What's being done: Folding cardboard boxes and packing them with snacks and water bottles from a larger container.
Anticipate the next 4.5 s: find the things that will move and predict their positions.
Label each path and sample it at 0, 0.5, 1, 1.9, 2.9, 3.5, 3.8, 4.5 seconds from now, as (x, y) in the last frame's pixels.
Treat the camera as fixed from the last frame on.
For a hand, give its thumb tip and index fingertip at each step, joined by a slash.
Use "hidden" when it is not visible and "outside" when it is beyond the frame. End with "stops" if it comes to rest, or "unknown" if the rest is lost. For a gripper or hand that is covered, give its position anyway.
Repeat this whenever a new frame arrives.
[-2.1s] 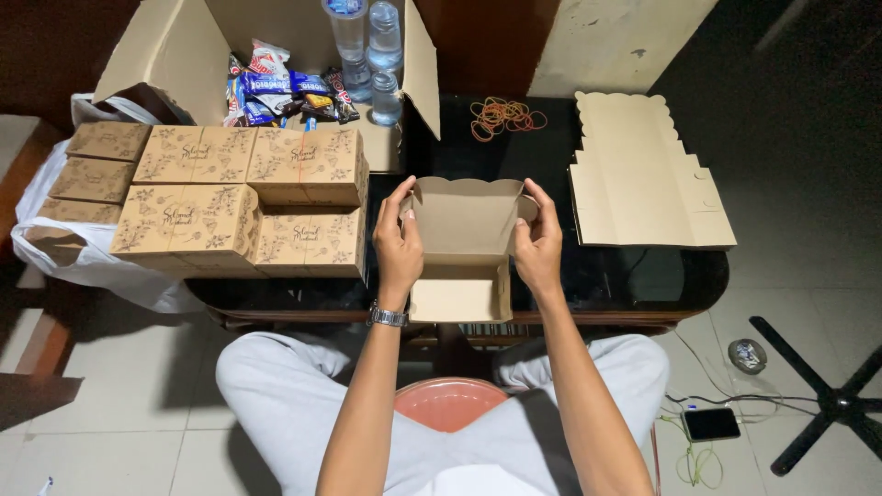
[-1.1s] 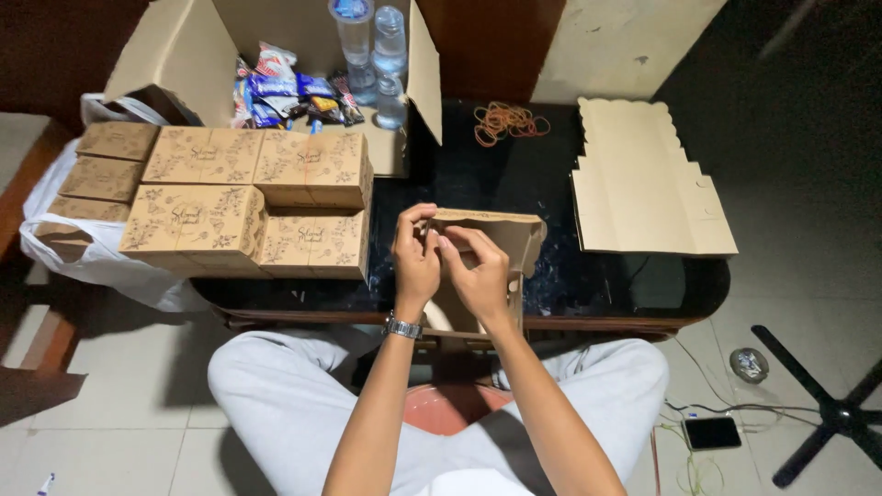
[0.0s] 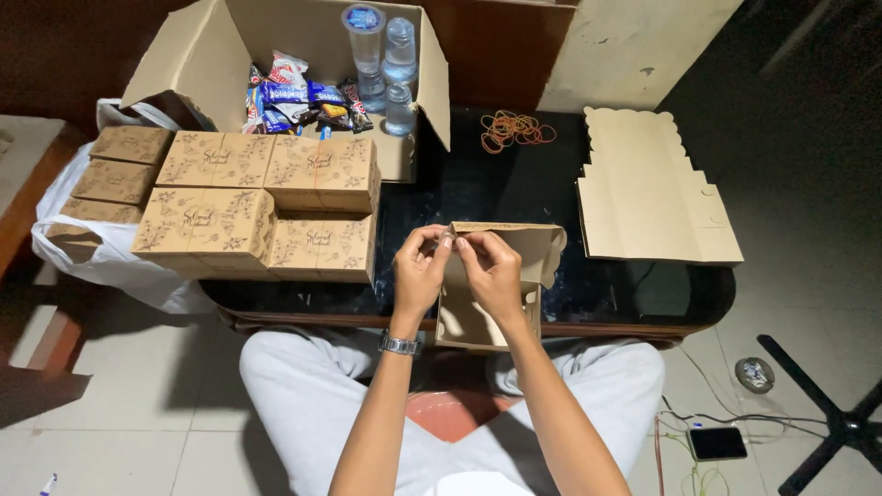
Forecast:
small kraft cardboard box with scalloped lid: (496, 282) (494, 283) (495, 283) (505, 277) (510, 275) (478, 271) (481, 269) (475, 274)
left hand: (450, 238)/(449, 236) (445, 240)/(449, 238) (447, 240)/(449, 235) (443, 236)/(448, 225) (457, 240)/(454, 226) (423, 218)/(426, 211) (428, 217)/(429, 210) (549, 244)/(533, 231)
right hand: (459, 240)/(456, 241) (452, 243)/(450, 234) (451, 241)/(450, 234) (464, 239)/(462, 241) (461, 240)/(456, 233) (550, 237)/(562, 226) (536, 230)/(539, 219) (540, 232)/(538, 228)

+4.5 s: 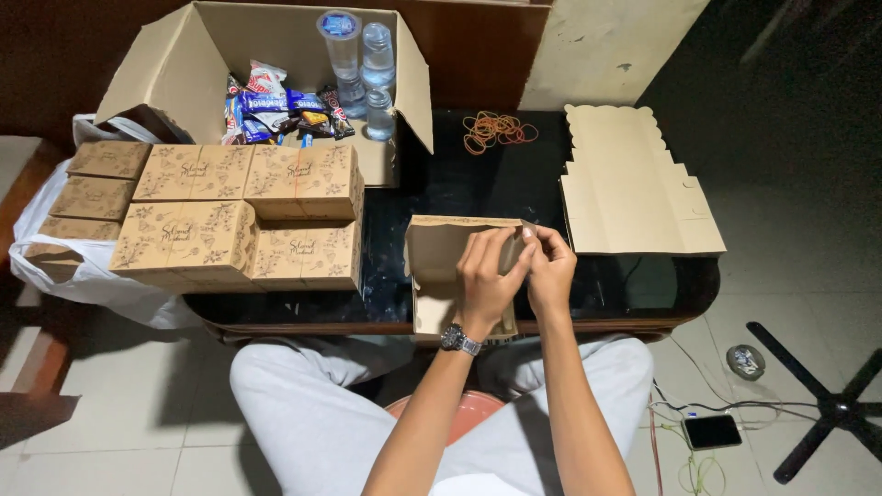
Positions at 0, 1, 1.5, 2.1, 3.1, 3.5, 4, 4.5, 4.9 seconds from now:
small kraft cardboard box with scalloped lid: (462, 276) (450, 272) (448, 272) (445, 272) (445, 271) (447, 272) (444, 266) (439, 287) (447, 282)
left hand: (533, 243)/(516, 230) (503, 234)/(510, 231) (508, 236)/(507, 231) (502, 236)/(500, 232) (502, 235)/(505, 231) (501, 235)/(502, 234) (462, 258)/(471, 246) (431, 278)/(439, 272) (439, 271)/(443, 269)
right hand: (525, 231)/(524, 227) (514, 231)/(509, 231) (514, 234)/(508, 236) (506, 236)/(504, 230) (504, 235)/(505, 228) (506, 231)/(507, 229) (494, 245)/(505, 230) (473, 262)/(474, 253) (467, 280)/(457, 269)

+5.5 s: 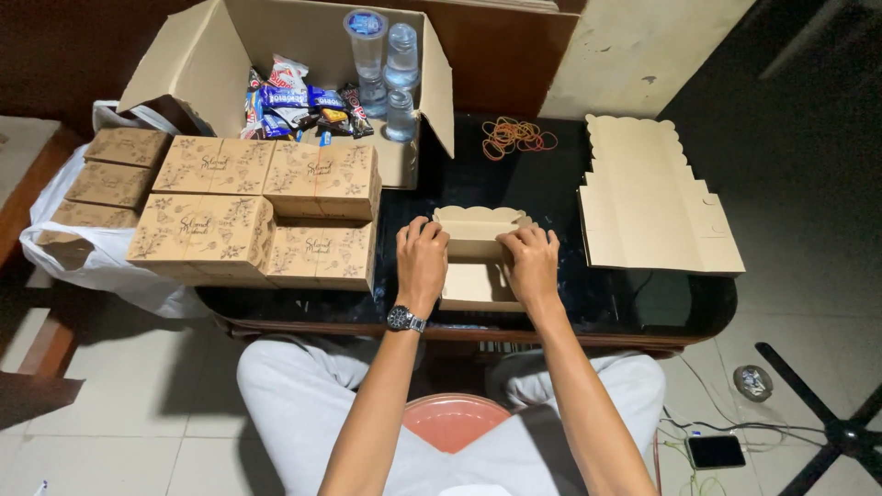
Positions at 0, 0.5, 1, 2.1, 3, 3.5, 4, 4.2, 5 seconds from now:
small kraft cardboard box with scalloped lid: (478, 259) (485, 248) (479, 241) (472, 240) (479, 248) (476, 254) (477, 249) stops
clear water cup with blue lid: (367, 43) (367, 43) (367, 43) (364, 33) (490, 255) (502, 268) (503, 265) (502, 265) (492, 259)
left hand: (446, 241)/(448, 238) (474, 249)/(457, 220) (413, 158)/(416, 141) (373, 39)/(358, 29) (512, 241)/(480, 228) (522, 263)/(503, 249) (514, 263)/(492, 241) (506, 263)/(483, 253) (443, 281)/(434, 246)
right hand: (506, 257)/(499, 241) (498, 238)/(493, 226) (526, 247)/(528, 230) (505, 276)/(510, 249) (501, 283)/(528, 252) (499, 287)/(527, 244) (496, 286)/(519, 245) (494, 290)/(515, 248) (509, 261)/(515, 235)

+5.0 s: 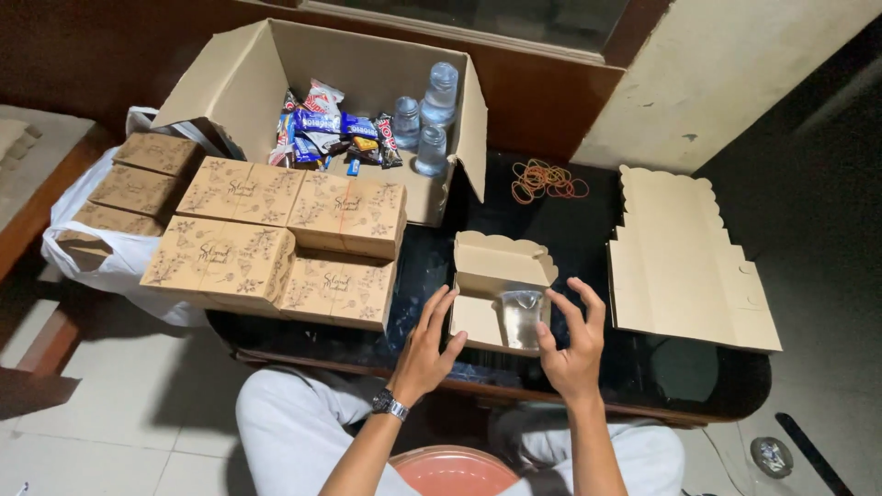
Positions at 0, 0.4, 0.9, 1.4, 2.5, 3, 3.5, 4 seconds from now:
white and brown Superco biscuit packet: hidden (259, 142) (273, 148) (278, 154) (479, 304) (474, 310) (462, 313) (466, 305)
left hand: (466, 331)/(459, 291) (468, 334)/(463, 296) (461, 338)/(456, 323) (465, 340)/(452, 303) (468, 333)/(457, 294) (465, 331)/(459, 294) (461, 327)/(456, 291) (464, 341)/(450, 315)
right hand: (540, 321)/(548, 293) (381, 162)/(381, 156) (271, 147)/(296, 171) (272, 153)/(277, 163) (495, 309)/(497, 293) (477, 321)/(481, 324) (469, 326)/(476, 318) (389, 151)/(386, 155)

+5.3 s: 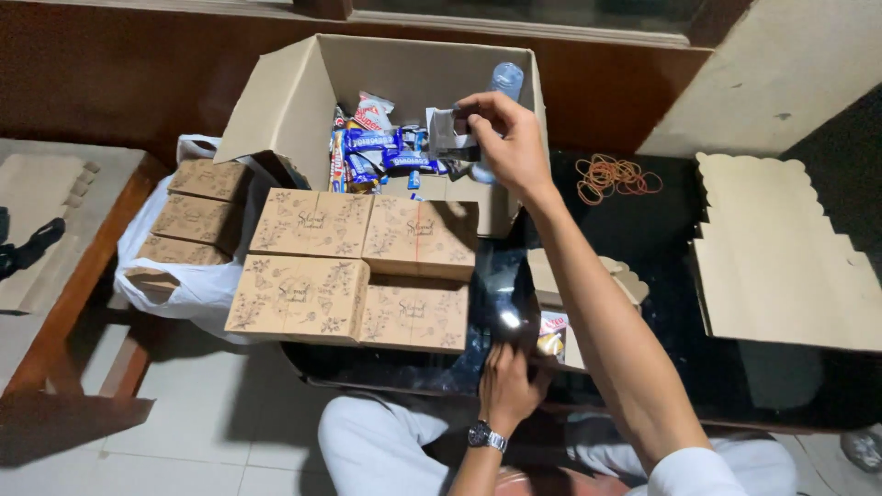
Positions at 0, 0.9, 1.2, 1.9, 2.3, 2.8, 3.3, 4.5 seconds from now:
small dark brown snack packet: (449, 134) (568, 342) (558, 341) hidden hidden hidden hidden hidden
black and white striped snack packet: (442, 151) (442, 151) (442, 151) (437, 148) (454, 112) (607, 273) (584, 329) (571, 346)
left hand: (554, 365)/(534, 342) (552, 361)/(533, 320) (551, 359)/(534, 322) (552, 361)/(532, 317) (548, 367)/(525, 336) (556, 363)/(533, 324) (557, 365)/(535, 327) (553, 368)/(513, 331)
right hand: (474, 116)/(458, 107) (561, 351)/(555, 333) (552, 323)/(551, 315) (447, 179)/(450, 176) (460, 135)/(473, 121) (603, 286)/(616, 271) (577, 342)/(595, 334) (424, 169)/(423, 166)

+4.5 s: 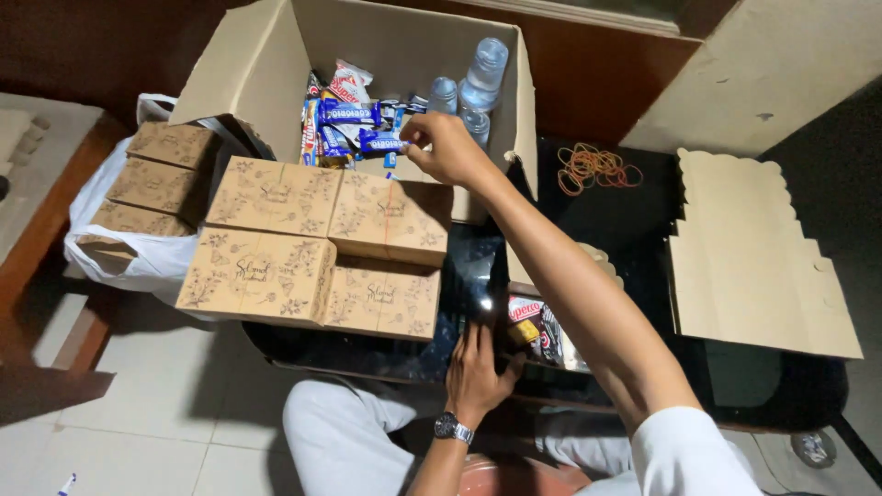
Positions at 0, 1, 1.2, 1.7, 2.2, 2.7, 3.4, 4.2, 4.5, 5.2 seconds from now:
small kraft cardboard box with scalloped lid: (554, 314) (549, 308) (553, 309) (561, 308) (557, 312) (554, 313) (549, 316) (561, 317) (556, 314) (560, 334)
blue wafer bar packet: (384, 141) (464, 71) (541, 247) (512, 314) (520, 312) (515, 322) (515, 322) (515, 322) (515, 322) hidden
thin blue and orange snack stick: (394, 135) (394, 135) (394, 135) (394, 135) (394, 135) (389, 120) (407, 112) (528, 318) (540, 329) hidden
left hand: (524, 357)/(487, 318) (519, 363)/(495, 319) (531, 360)/(501, 328) (526, 365)/(500, 316) (535, 365)/(501, 317) (519, 358)/(490, 320) (521, 362)/(516, 318) (523, 361)/(507, 319) (498, 299)/(487, 279) (489, 321)/(518, 303)
right hand: (404, 145)/(403, 142) (435, 90)/(480, 34) (516, 267)/(562, 223) (513, 333)/(521, 316) (524, 291)/(533, 282) (386, 157)/(372, 145) (415, 130)/(422, 130) (545, 342)/(552, 342) (638, 282)/(634, 294) (633, 341)/(615, 315)

